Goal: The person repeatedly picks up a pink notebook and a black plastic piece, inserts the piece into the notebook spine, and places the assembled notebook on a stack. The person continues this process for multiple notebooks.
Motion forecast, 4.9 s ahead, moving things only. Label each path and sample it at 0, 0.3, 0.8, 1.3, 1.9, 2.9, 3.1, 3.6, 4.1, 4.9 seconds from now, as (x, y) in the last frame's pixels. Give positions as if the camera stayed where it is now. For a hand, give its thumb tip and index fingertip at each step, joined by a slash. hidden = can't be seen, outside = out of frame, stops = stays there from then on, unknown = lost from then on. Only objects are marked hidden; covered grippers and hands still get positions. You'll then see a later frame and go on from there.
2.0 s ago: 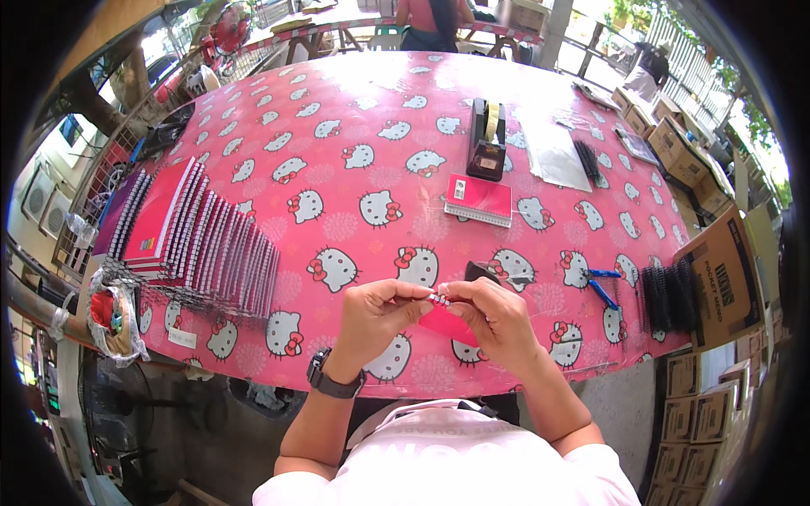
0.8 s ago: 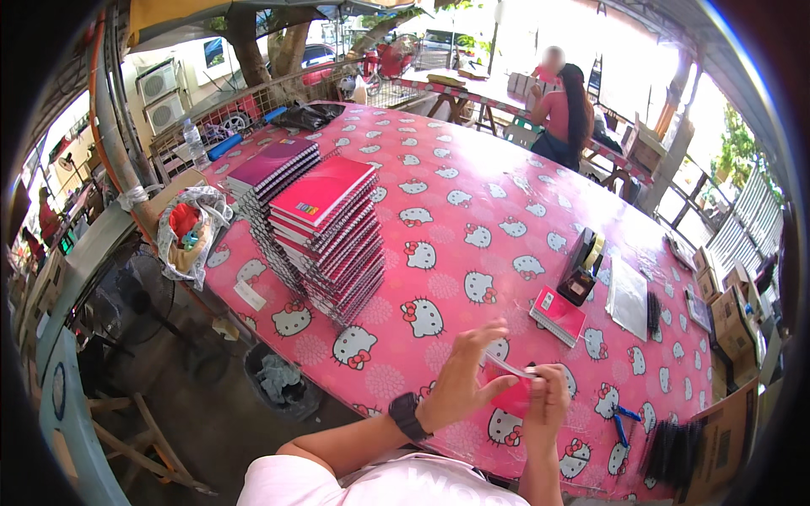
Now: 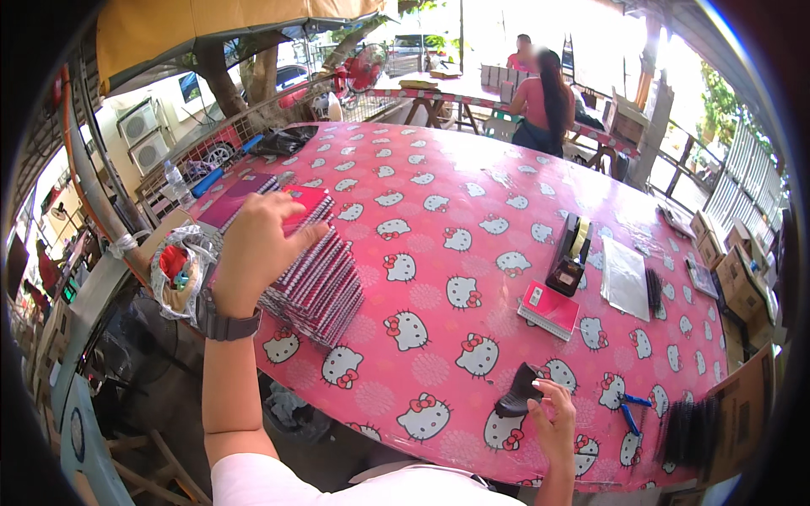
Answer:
pink spiral notebook: (301, 206) (322, 217) stops
pink spiral notebook: (549, 307) (549, 307) (551, 307) (554, 307) (511, 387) (494, 408) (494, 408) (489, 408) (491, 408) (482, 409)
black spiral coil: hidden hidden hidden hidden (656, 423) (542, 419) (523, 410) (540, 421) (535, 424) (531, 426)
left hand: (305, 226)/(293, 199) (343, 225)/(346, 203) (539, 330)/(548, 304) (535, 295)/(548, 288) (494, 387)/(526, 375) (491, 412)/(515, 402) (492, 416)/(516, 404) (493, 418)/(517, 408) (495, 414)/(516, 408) (499, 428)/(513, 416)
right hand: (526, 404)/(535, 384) (541, 407)/(547, 396) (559, 432)/(563, 427) (538, 424)/(549, 411) (636, 412)/(642, 408) (541, 416)/(540, 406) (528, 406)/(533, 392) (535, 424)/(536, 413) (526, 428)/(526, 419) (522, 425)/(526, 398)

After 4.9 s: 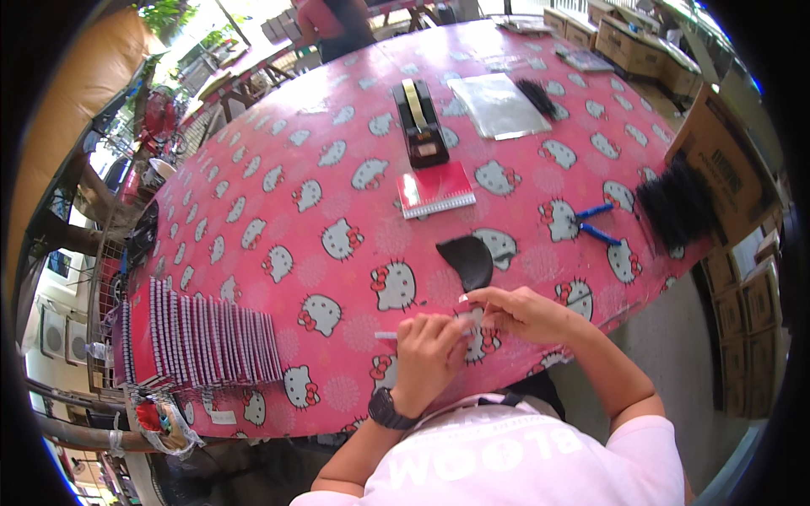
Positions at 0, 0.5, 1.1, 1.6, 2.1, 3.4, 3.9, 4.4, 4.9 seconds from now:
curved black plastic piece: (467, 261) (455, 265) (481, 334) (465, 318) (454, 311) (441, 274) (447, 266) stops
black spiral coil: (494, 319) (513, 351) (497, 352) (493, 345) (483, 340) (439, 319) (415, 304) (432, 313) hidden
left hand: (464, 341)/(466, 322) (477, 342)/(469, 332) (453, 352)/(447, 344) (452, 345)/(443, 332) (441, 343)/(424, 310) (400, 331)/(395, 316) (408, 314)/(400, 301) (412, 321)/(406, 311) (413, 314)/(399, 307)
right hand: (483, 324)/(467, 295) (469, 297)/(441, 254) (507, 333)/(474, 329) (482, 325)/(465, 318) (465, 318)/(453, 309) (445, 292)/(442, 249) (420, 313)/(400, 283) (415, 331)/(415, 305) (418, 315)/(416, 307)

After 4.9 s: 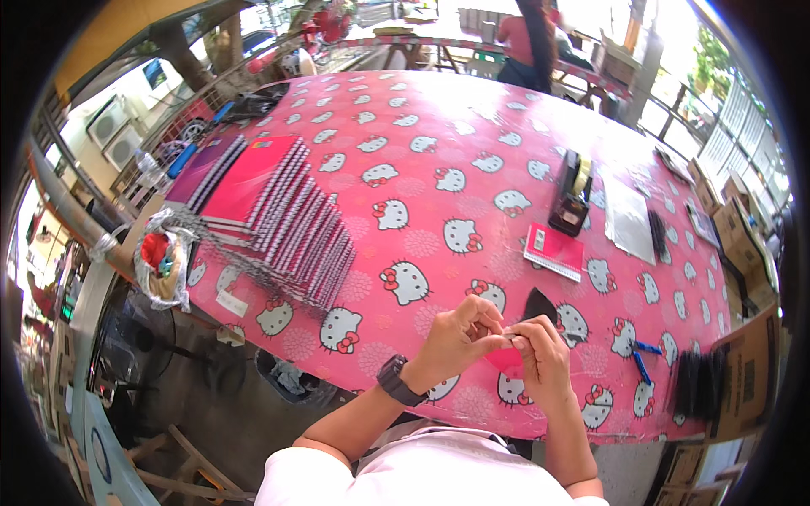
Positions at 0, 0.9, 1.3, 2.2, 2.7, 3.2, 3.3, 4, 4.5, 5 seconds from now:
pink spiral notebook: (506, 355) (260, 162) (249, 174) stops
pink spiral notebook: (554, 250) (554, 250) (556, 251) (519, 293) (495, 353) (514, 354) (513, 353) (505, 355) stops
black spiral coil: hidden hidden hidden hidden hidden (667, 373) (667, 368) (666, 380) (568, 370) (559, 369)
left hand: (505, 335)/(499, 323) (258, 197)/(242, 185) (282, 234)/(269, 206) (470, 308)/(467, 288) (476, 345)/(486, 325) (488, 354)/(513, 347) (491, 353)/(518, 345) (498, 365)/(522, 357) stops
right hand: (511, 338)/(512, 332) (535, 337)/(542, 311) (561, 275)/(559, 249) (543, 312)/(535, 299) (504, 346)/(509, 330) (669, 361)/(673, 359) (669, 356)/(672, 356) (668, 367)/(677, 361) (560, 377)/(563, 362) (558, 373)/(551, 362)

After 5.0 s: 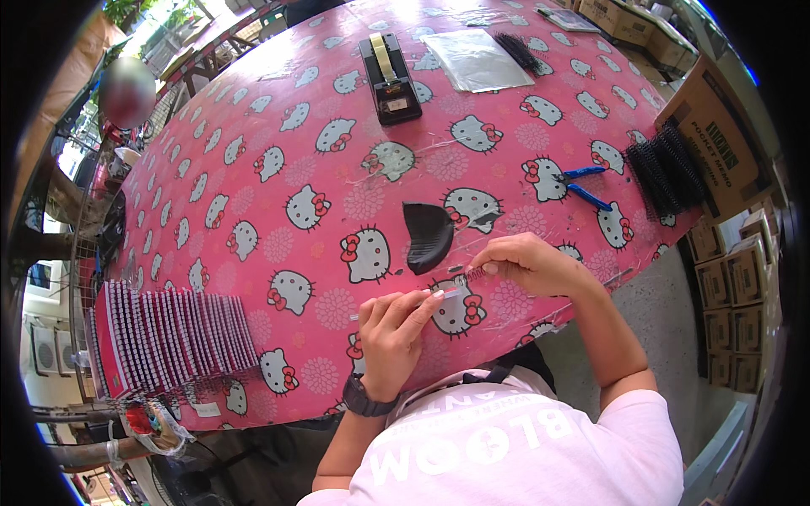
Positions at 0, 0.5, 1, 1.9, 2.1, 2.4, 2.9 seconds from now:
pink spiral notebook: (411, 307) (414, 306) (406, 316) (414, 316) (416, 317) (394, 316) (409, 321)
curved black plastic piece: (428, 235) (428, 235) (428, 235) (463, 297) (452, 289) (431, 297) (426, 309)
black spiral coil: (487, 268) (486, 280) (494, 296) (498, 313) (488, 310) (472, 312) (442, 322)
left hand: (420, 315)/(437, 293) (422, 313)/(432, 290) (459, 315)/(452, 300) (428, 317)/(415, 308) (432, 321)/(414, 302) (390, 315)/(347, 276) (399, 318)/(380, 306)
right hand: (489, 273)/(473, 268) (478, 291)/(457, 260) (463, 272)/(441, 235) (483, 292)/(459, 286) (476, 291)/(454, 282) (451, 301)/(438, 276) (462, 300)/(438, 292)

